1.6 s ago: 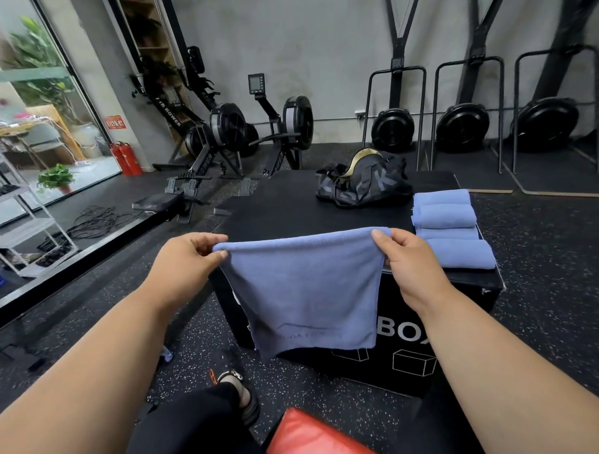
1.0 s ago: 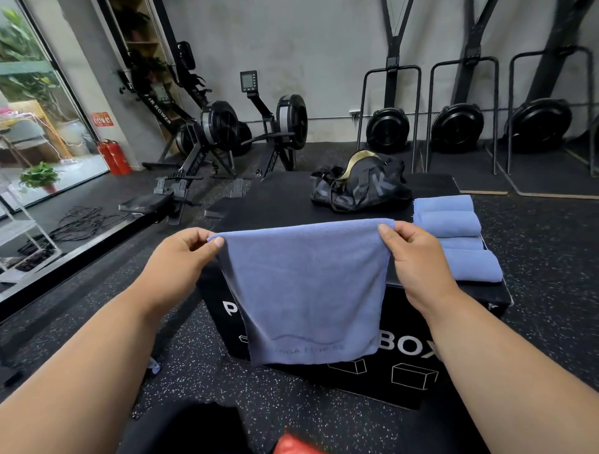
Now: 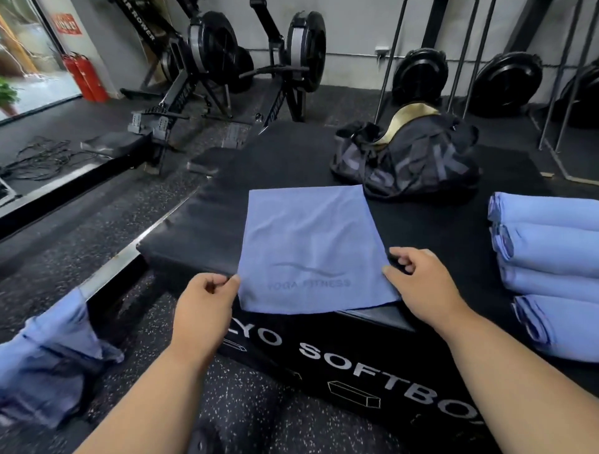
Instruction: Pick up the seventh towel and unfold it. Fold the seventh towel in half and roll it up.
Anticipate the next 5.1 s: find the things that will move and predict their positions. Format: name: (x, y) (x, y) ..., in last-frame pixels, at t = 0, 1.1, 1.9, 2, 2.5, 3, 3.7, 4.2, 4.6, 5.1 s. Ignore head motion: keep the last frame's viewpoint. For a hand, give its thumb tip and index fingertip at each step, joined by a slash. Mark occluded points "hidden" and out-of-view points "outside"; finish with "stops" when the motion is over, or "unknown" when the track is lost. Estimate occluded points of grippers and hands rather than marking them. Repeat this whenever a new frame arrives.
blue fitness towel: (311, 248) (310, 248) (313, 248) (312, 248) (312, 249) (315, 256) (316, 254) (316, 256) (313, 285) outside
left hand: (238, 275)/(231, 286) (242, 285)/(245, 292) (252, 289)/(252, 300) (256, 288)/(256, 309) (243, 297)/(258, 297) (252, 306)/(260, 305) (259, 295)/(269, 301) (251, 304)/(261, 293) (231, 318)/(234, 317) (235, 410)/(241, 419)
right hand: (386, 271)/(388, 254) (395, 281)/(403, 290) (396, 292)/(403, 286) (393, 291)/(402, 290) (392, 292)/(404, 302) (401, 292)/(406, 296) (394, 292)/(408, 292) (402, 296)/(389, 293) (415, 318)/(393, 301) (480, 429)/(454, 393)

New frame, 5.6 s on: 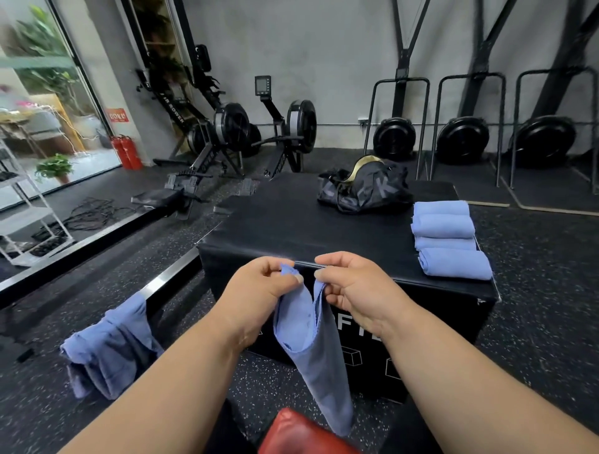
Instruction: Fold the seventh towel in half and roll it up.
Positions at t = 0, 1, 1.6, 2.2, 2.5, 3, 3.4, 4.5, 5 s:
blue fitness towel: (314, 342) (309, 353) (301, 346) (292, 334) (304, 336) (286, 308) (282, 324) (312, 329) (303, 310)
left hand: (301, 280)/(296, 272) (310, 299)/(304, 280) (307, 292)/(301, 281) (295, 300)/(291, 261) (287, 313)/(286, 266) (267, 268)/(272, 256) (263, 247)/(264, 249) (281, 288)/(287, 277) (274, 271)/(278, 261)
right hand: (316, 275)/(314, 263) (306, 281)/(305, 274) (305, 274)/(305, 270) (306, 300)/(293, 286) (308, 287)/(313, 287) (322, 269)/(325, 264) (311, 275)/(309, 259) (311, 278)/(307, 280) (325, 273)/(312, 281)

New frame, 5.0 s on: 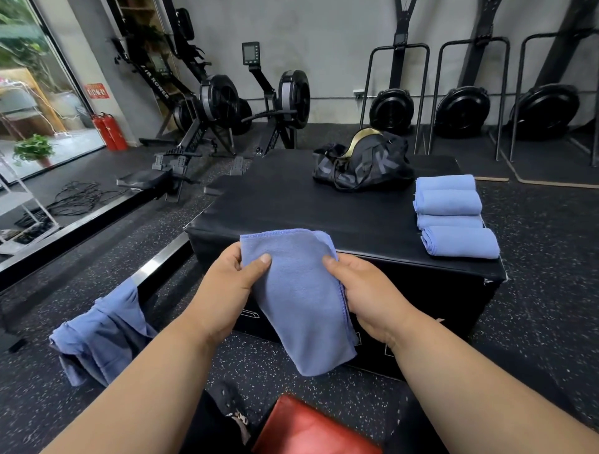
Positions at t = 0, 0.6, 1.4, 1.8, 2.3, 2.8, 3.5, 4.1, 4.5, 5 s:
blue fitness towel: (301, 300) (311, 247) (322, 272) (298, 263) (308, 229) (290, 233) (305, 229) (294, 238) stops
left hand: (267, 257)/(272, 246) (279, 222)/(278, 225) (319, 242)/(315, 226) (317, 228)/(309, 229) (300, 181)/(304, 179) (264, 196)/(265, 195) (267, 243)/(264, 241) (251, 240)/(248, 231) (250, 240)/(248, 243) (249, 240)/(246, 243)
right hand: (325, 259)/(310, 267) (330, 221)/(325, 231) (327, 241)/(328, 246) (333, 244)/(329, 239) (341, 246)/(332, 257) (348, 227)/(339, 226) (341, 215)/(343, 211) (328, 198)/(334, 200) (320, 191)/(321, 195) (318, 198)/(321, 201)

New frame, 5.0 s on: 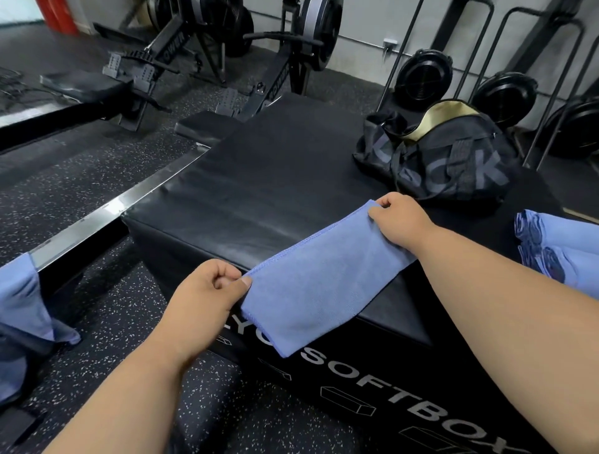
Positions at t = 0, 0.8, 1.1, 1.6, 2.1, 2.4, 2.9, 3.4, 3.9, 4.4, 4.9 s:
blue fitness towel: (323, 278) (305, 239) (307, 236) (308, 230) (304, 238) stops
left hand: (248, 277)/(240, 281) (251, 253)/(252, 238) (268, 260)/(261, 240) (255, 259)/(250, 241) (240, 252)/(239, 237) (238, 251)/(245, 235) (240, 256)/(241, 233) (240, 264)/(247, 241) (272, 257)/(264, 238) (272, 257)/(261, 230) (252, 267)/(265, 250)
right hand: (373, 208)/(374, 212) (326, 168)/(328, 143) (325, 223)/(325, 194) (286, 311)/(277, 258) (296, 229)/(283, 207) (300, 192)/(293, 175) (298, 203)/(296, 172) (343, 197)/(344, 176) (315, 200)/(314, 175) (308, 235)/(302, 202) (311, 328)/(294, 274)

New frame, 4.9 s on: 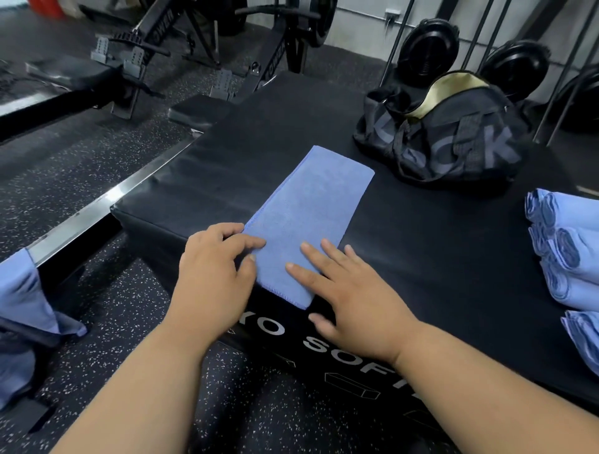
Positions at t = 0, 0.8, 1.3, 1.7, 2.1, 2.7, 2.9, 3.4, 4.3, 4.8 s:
blue fitness towel: (309, 223) (308, 218) (327, 235) (323, 239) (323, 238) (322, 236) (322, 236) (321, 239) (323, 235) (325, 243)
left hand: (248, 258)/(261, 240) (257, 294)/(264, 251) (294, 295)/(298, 292) (292, 251)/(275, 283) (292, 238)/(282, 265) (288, 244)/(285, 253) (284, 246)/(282, 254) (283, 252)/(277, 252) (294, 273)/(302, 257) (304, 260)/(281, 279)
right hand: (311, 319)/(292, 264) (315, 286)/(302, 270) (383, 283)/(362, 278) (374, 262)/(367, 274) (371, 254)/(372, 266) (371, 259)/(371, 257) (375, 259)/(376, 252) (371, 270)/(368, 264) (371, 296)/(360, 268) (372, 265)/(373, 247)

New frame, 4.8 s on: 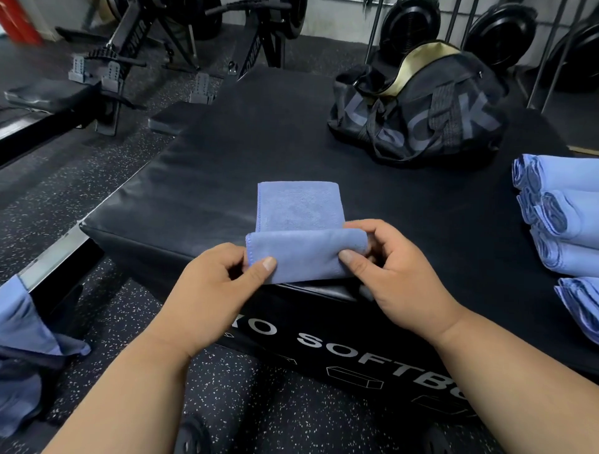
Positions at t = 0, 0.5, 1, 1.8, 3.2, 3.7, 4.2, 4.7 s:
blue fitness towel: (301, 236) (303, 238) (305, 238) (304, 243) (312, 264) (310, 266) (312, 289) (376, 317)
left hand: (270, 256)/(253, 278) (272, 244)/(246, 243) (261, 241)/(264, 224) (279, 288)/(283, 246) (291, 249)/(288, 227) (271, 251)/(276, 234) (280, 258)/(257, 262) (362, 283)/(341, 265)
right hand: (345, 254)/(344, 234) (342, 249)/(343, 219) (349, 240)/(342, 219) (340, 267)/(329, 248) (337, 236)/(330, 226) (343, 234)/(333, 226) (352, 251)/(339, 259) (418, 277)/(402, 257)

